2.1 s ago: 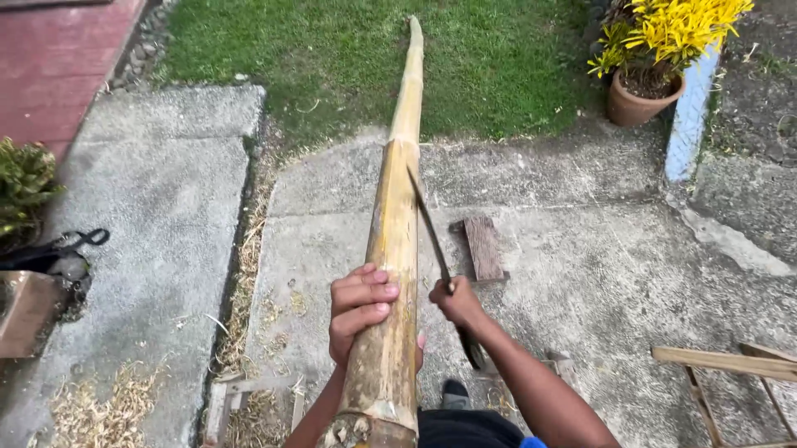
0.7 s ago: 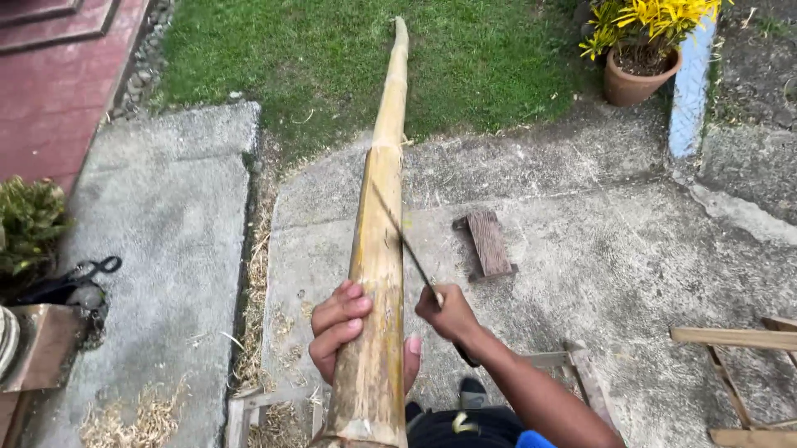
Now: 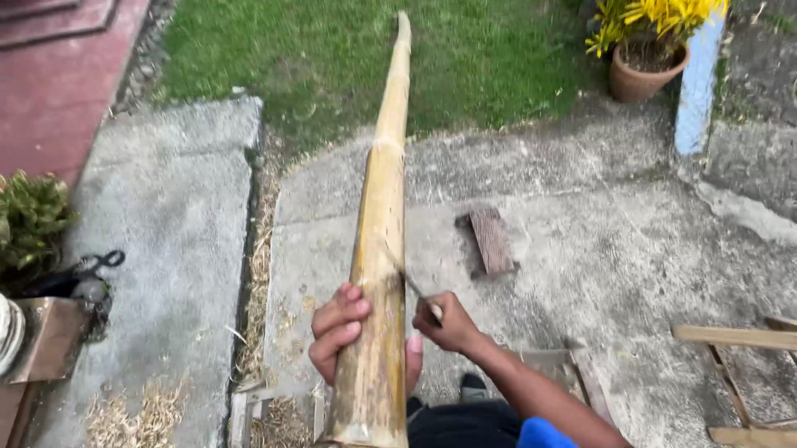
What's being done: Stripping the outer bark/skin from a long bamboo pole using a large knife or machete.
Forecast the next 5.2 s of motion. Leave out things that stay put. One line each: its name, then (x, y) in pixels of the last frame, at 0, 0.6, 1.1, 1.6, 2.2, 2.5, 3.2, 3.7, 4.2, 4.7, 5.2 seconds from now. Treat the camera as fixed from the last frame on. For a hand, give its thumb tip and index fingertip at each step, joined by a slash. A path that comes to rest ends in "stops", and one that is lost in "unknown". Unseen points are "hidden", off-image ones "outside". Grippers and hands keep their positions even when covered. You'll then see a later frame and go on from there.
long bamboo pole: (380, 227) (375, 222) (376, 223) (368, 219) (367, 222) (371, 223) (371, 214) (375, 213) (371, 212) (373, 216) (377, 220)
machete with dark blade: (411, 284) (402, 283) (418, 244) (407, 232) (416, 218) (419, 211) (409, 223) (421, 205) (408, 221) (445, 243) (414, 208)
left hand: (415, 337)/(354, 331) (409, 333)/(342, 331) (411, 337)/(344, 333) (410, 338)/(339, 338) (411, 340)/(343, 341) (413, 346)/(343, 342) (415, 342)/(345, 337) (416, 344)/(345, 335) (411, 340)/(340, 332) (418, 347)/(342, 340) (420, 354)/(351, 342)
right hand: (418, 318)/(432, 325) (414, 310)/(423, 314) (420, 289)/(427, 290) (413, 278)/(424, 282) (426, 254)/(435, 256) (423, 250)/(431, 254) (413, 260)/(421, 267) (419, 243)/(421, 244) (407, 257)/(415, 263) (443, 270)/(452, 277) (430, 242)/(436, 246)

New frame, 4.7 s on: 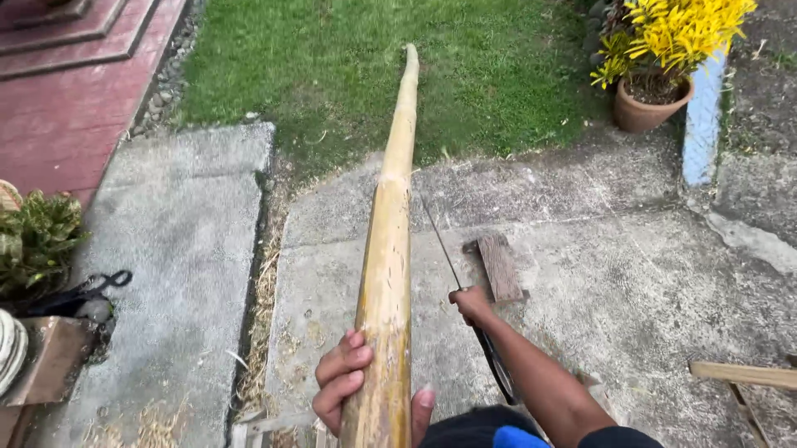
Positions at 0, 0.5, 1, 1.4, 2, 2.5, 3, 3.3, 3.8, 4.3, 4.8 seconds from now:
long bamboo pole: (389, 249) (393, 253) (392, 255) (401, 252) (433, 272) (419, 267) (431, 276) (422, 284) (399, 283) (391, 283) (394, 288)
machete with dark blade: (452, 270) (422, 236) (439, 213) (433, 268) (469, 315) (545, 336) (518, 334) (493, 316) (427, 305) (426, 312) (455, 264)
left hand: (432, 383)/(357, 374) (434, 390)/(366, 377) (436, 391)/(370, 380) (436, 381)/(364, 371) outside/(453, 400) (475, 404)/(407, 397) (490, 429)/(394, 389) outside/(409, 441) (431, 446)/(399, 426) (424, 436)/(404, 424) (429, 438)/(411, 433)
right hand: (449, 297)/(458, 305) (437, 270)/(443, 274) (446, 250)/(453, 250) (445, 314)/(451, 317) (475, 365)/(484, 369) (538, 383)/(541, 390) (516, 378)/(525, 384) (490, 367)/(502, 374) (456, 342)/(464, 347) (462, 348)/(468, 351) (465, 325)/(473, 330)

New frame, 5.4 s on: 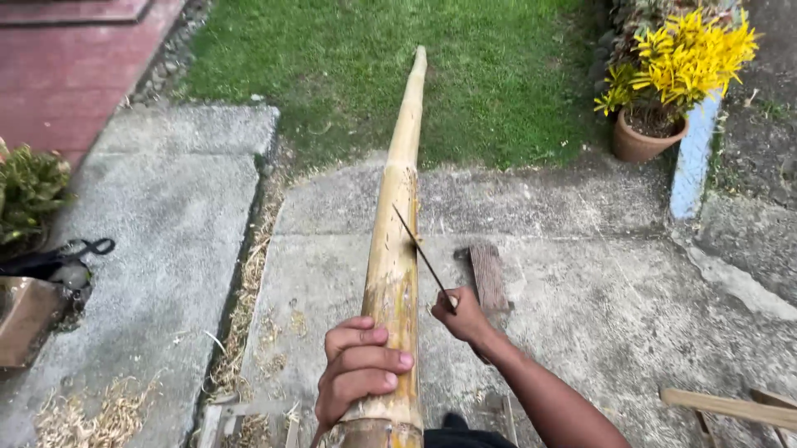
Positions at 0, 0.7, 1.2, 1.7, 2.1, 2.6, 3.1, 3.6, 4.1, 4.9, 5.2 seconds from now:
machete with dark blade: (431, 269) (449, 252) (435, 252) (435, 232) (431, 241) (442, 236) (439, 235) (433, 252) (444, 287) (403, 316) (403, 322)
left hand: (399, 397)/(388, 376) (399, 406)/(395, 379) (409, 398)/(401, 382) (400, 385)/(396, 380) (410, 394)/(402, 386) (406, 382)/(400, 377) (409, 388)/(411, 382) (402, 384)/(405, 378) (400, 403)/(384, 367) (372, 399)/(364, 370) (369, 398)/(364, 372)
right hand: (434, 312)/(444, 319) (450, 297)/(456, 303) (432, 294)/(441, 295) (436, 272)/(441, 277) (426, 279)/(434, 287) (438, 270)/(443, 275) (436, 271)/(438, 281) (435, 288)/(442, 294) (446, 325)/(455, 332) (443, 353)/(449, 359) (441, 349)/(447, 355)

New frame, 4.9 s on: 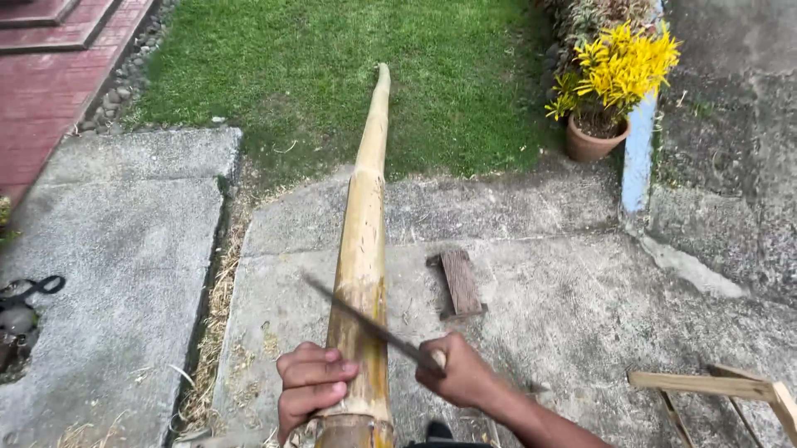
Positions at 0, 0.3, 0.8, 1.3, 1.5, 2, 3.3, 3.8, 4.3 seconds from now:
machete with dark blade: (380, 332) (380, 339) (418, 311) (410, 294) (394, 344) (408, 301) (391, 363) (431, 304) (405, 333)
left hand: (348, 418)/(339, 388) (345, 416)/(339, 390) (350, 423)/(337, 396) (377, 425)/(333, 393) (362, 421)/(340, 394) (335, 441)/(328, 431) (339, 438)/(328, 437) (392, 440)/(325, 421) (365, 435)/(351, 425)
right hand: (421, 367)/(428, 372) (419, 362)/(426, 368) (415, 355)/(425, 361) (413, 346)/(419, 350) (415, 373)/(429, 375) (436, 353)/(441, 359) (423, 383)/(432, 388) (436, 371)/(445, 374) (432, 378)/(441, 385)

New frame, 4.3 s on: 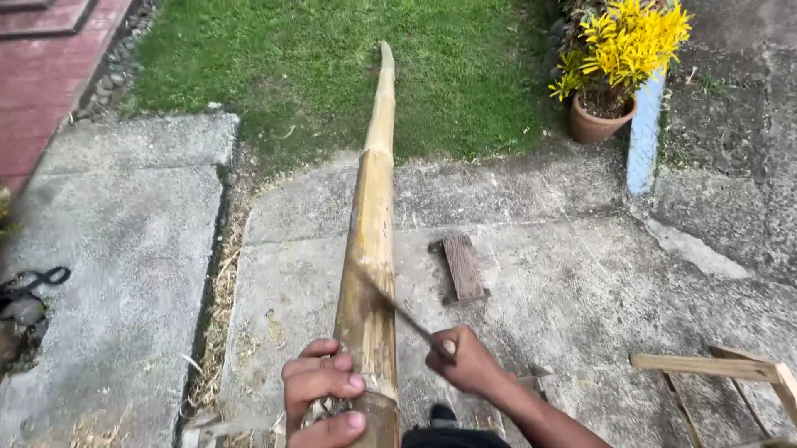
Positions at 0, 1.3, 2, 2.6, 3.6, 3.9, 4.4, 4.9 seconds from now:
long bamboo pole: (371, 241) (378, 242) (379, 244) (378, 234) (378, 233) (380, 234) (377, 231) (367, 223)
machete with dark blade: (408, 320) (430, 291) (417, 335) (388, 325) (392, 325) (393, 333) (427, 280) (385, 318)
left hand: (370, 424)/(355, 415) (370, 417)/(354, 417) (369, 425)/(356, 418) (367, 410)/(336, 408) (348, 411)/(329, 398) (340, 420)/(330, 412) (311, 414)/(303, 391) (283, 404)/(286, 386)
right hand: (437, 364)/(445, 370) (438, 348)/(446, 354) (435, 370)/(449, 378) (430, 374)/(437, 379) (422, 361)/(438, 366) (419, 359)/(431, 363) (429, 342)/(435, 350) (415, 357)/(427, 362)

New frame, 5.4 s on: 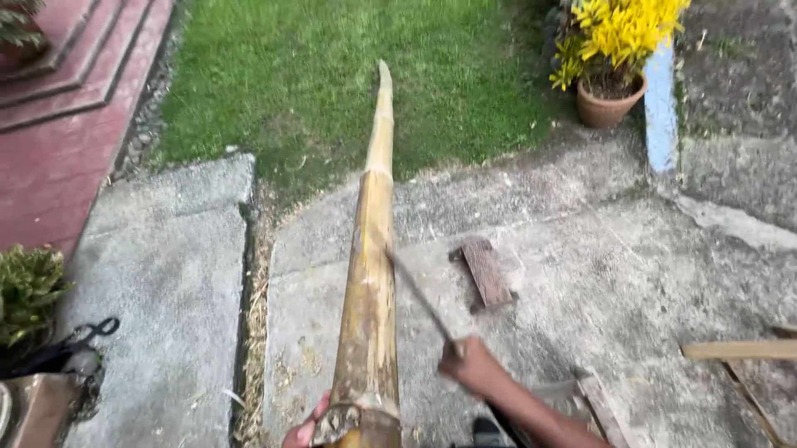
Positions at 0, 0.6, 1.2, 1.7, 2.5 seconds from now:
machete with dark blade: (428, 309) (428, 283) (429, 294) (410, 323) (418, 308)
left hand: (316, 440)/(310, 417) outside/(315, 434) outside/(335, 445) outside (380, 438)/(345, 434)
right hand: (440, 373)/(448, 377) (446, 351)/(457, 356) (450, 356)/(456, 360) (442, 367)/(451, 371) (445, 360)/(455, 365)

